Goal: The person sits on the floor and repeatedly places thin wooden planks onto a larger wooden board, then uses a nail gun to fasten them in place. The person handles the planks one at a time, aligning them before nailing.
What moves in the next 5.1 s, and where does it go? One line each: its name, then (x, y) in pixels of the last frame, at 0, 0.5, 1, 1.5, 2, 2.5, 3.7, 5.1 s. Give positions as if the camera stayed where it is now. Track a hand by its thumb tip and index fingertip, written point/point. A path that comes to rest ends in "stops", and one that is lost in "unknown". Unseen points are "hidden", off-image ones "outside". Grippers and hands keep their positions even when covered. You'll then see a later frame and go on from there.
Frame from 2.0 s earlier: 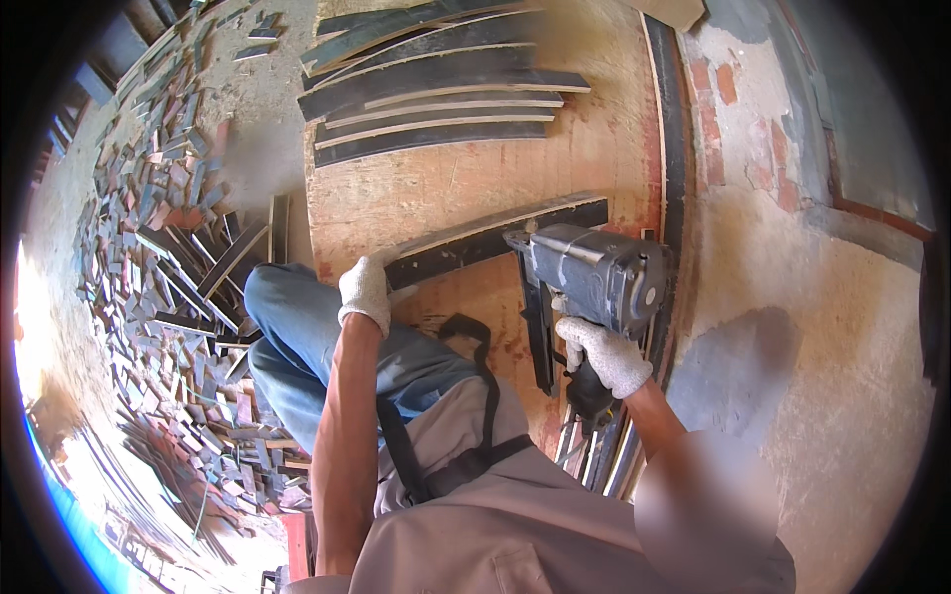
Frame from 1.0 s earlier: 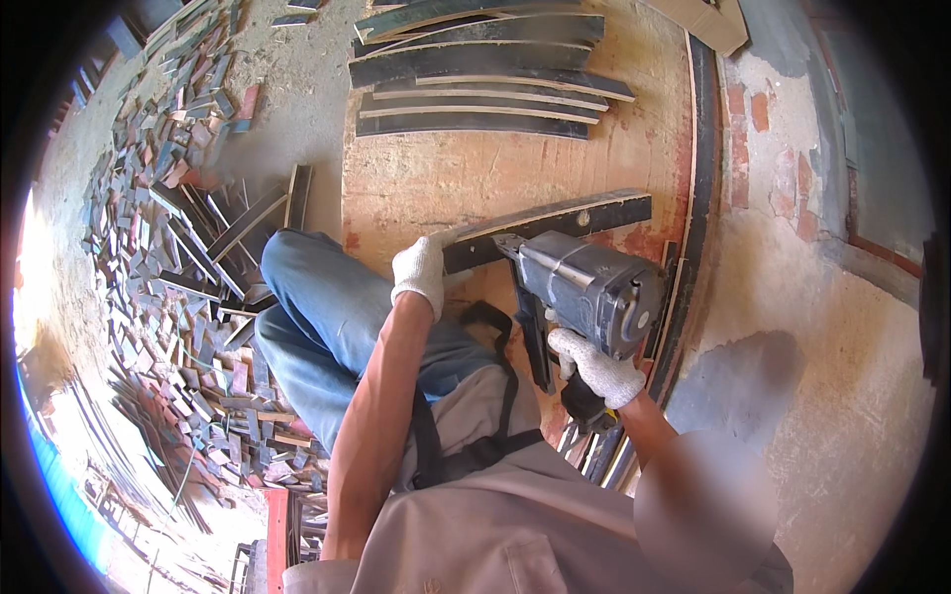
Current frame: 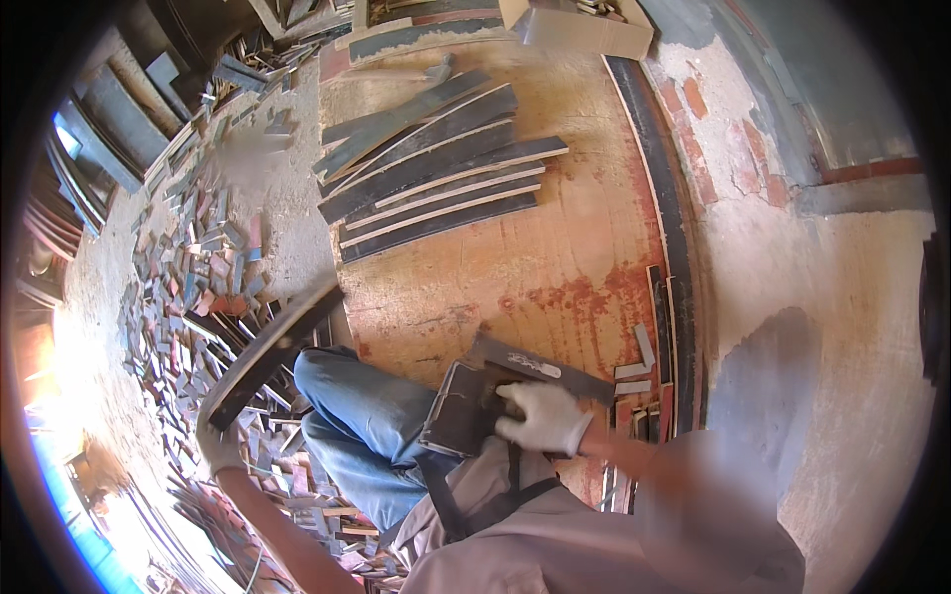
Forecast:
dark nailed plank assembly: (272, 352) (235, 294) stops
thin dark plank with pale edge: (440, 206) (440, 206) (445, 226) (463, 290) (455, 291) hidden (449, 297) (471, 287)
plank with worn pink and white face: (443, 192) (443, 192) (443, 192) (443, 192) (449, 209) (462, 296) (456, 315) (462, 304)
left hand: (225, 417)/(213, 401) (309, 351)/(291, 342) (341, 282)/(327, 277) (362, 319)/(345, 310) (363, 316)/(350, 323) (345, 320)/(349, 322) (356, 338)/(349, 334) (452, 296)/(444, 295)
right hand: (505, 411)/(506, 379) (542, 187)/(546, 161) (542, 227)/(543, 217) (559, 240)/(536, 232) (553, 188)/(553, 176) (570, 259)/(566, 255) (550, 275)/(551, 269) (549, 267)/(549, 265)

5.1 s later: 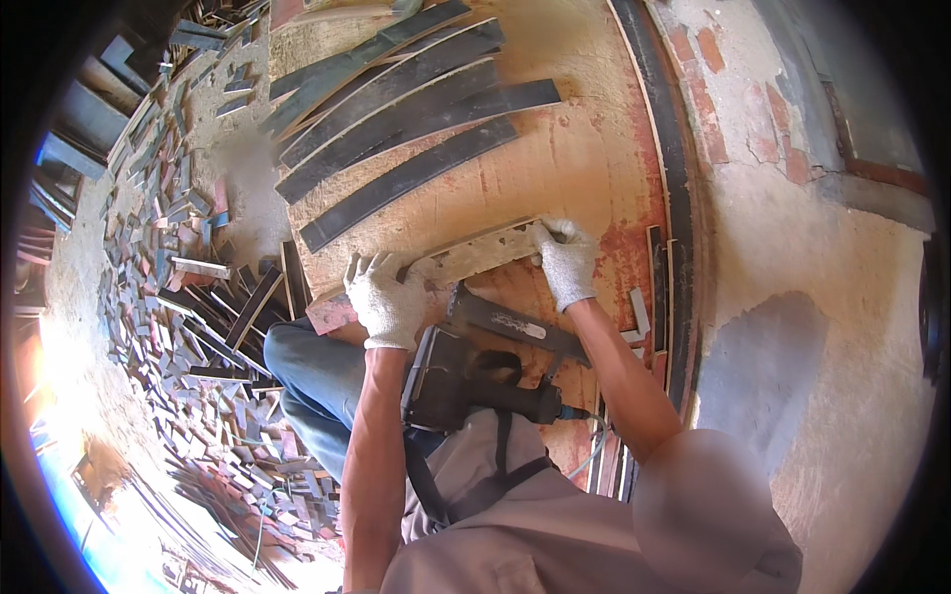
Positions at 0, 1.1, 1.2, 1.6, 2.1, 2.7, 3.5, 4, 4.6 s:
pneumatic nail gun: (452, 377) (613, 269) (616, 265) (611, 262) (603, 264) (569, 270) (577, 295) (569, 298) (550, 312)
thin dark plank with pale edge: (446, 248) (449, 247) (450, 248) (445, 250) (442, 251) (436, 251) (474, 252) (477, 247) (492, 244)
plank with worn pink and white face: (437, 269) (450, 266) (450, 265) (447, 266) (444, 266) (440, 268) (478, 271) (478, 269) (495, 256)
left hand: (423, 263)/(415, 263) (426, 262)/(417, 263) (425, 261)/(417, 263) (425, 259)/(417, 262) (424, 258)/(416, 261) (426, 258)/(417, 259) (397, 306)/(392, 290) (397, 294)/(404, 285) (418, 293)/(420, 290)
right hand: (535, 226)/(534, 222) (601, 319)/(618, 344) (602, 312)/(619, 333) (603, 316)/(600, 315) (589, 316)/(576, 301) (561, 328)/(549, 308) (566, 352)/(565, 362) (555, 356)/(553, 357) (532, 366)/(525, 355)

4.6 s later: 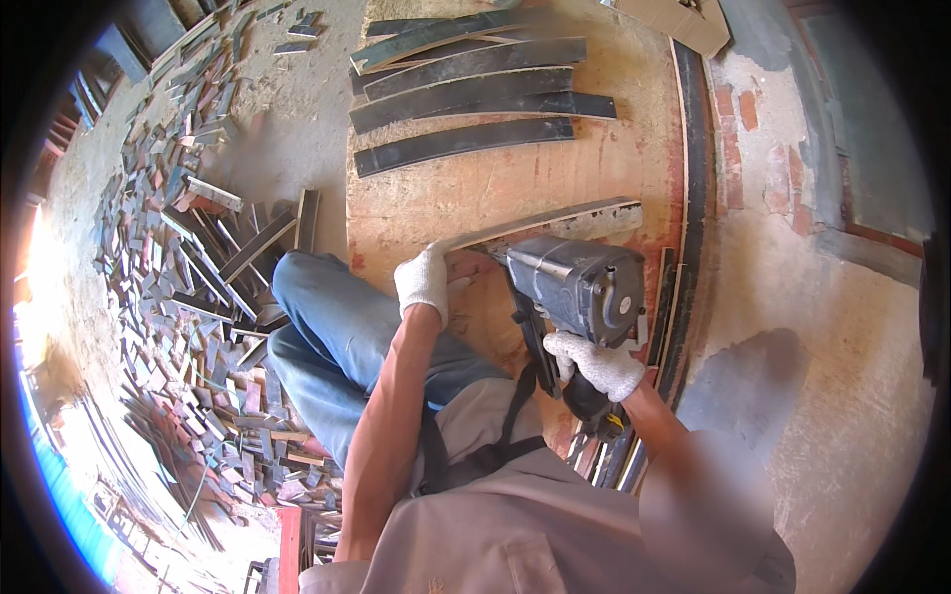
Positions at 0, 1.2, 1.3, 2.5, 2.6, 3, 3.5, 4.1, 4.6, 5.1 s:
pneumatic nail gun: (572, 291) (459, 351) (459, 342) stops
thin dark plank with pale edge: (528, 221) (235, 252) (217, 258) (232, 242) stops
plank with worn pink and white face: (526, 235) (246, 269) (226, 270) (239, 248) stops
thin dark plank with pale edge: (464, 140) (464, 140) (464, 140) (475, 204) (475, 201) (455, 206) (399, 226) (465, 205) (463, 212) (460, 220)
black plank with grey scuff: (520, 104) (520, 104) (520, 104) (536, 128) (534, 134) (509, 174) (511, 201) (472, 223) (468, 218) (466, 237)
left hand: (446, 252)/(445, 251) (157, 312)/(165, 305) (175, 308)/(169, 310) (363, 236)/(358, 229) (362, 235)/(357, 228) (364, 231)/(358, 224) (360, 231)/(345, 234) (351, 236)/(349, 236) (364, 239)/(347, 233) (353, 253)/(337, 249)
right hand: (548, 338)/(541, 328) (498, 347)/(502, 321) (540, 215)/(546, 195) (588, 163)/(590, 145) (590, 172)/(593, 157) (545, 252)/(538, 196) (625, 202)/(619, 192) (585, 188)/(575, 181) (568, 185)/(564, 192) (567, 222)/(571, 209)

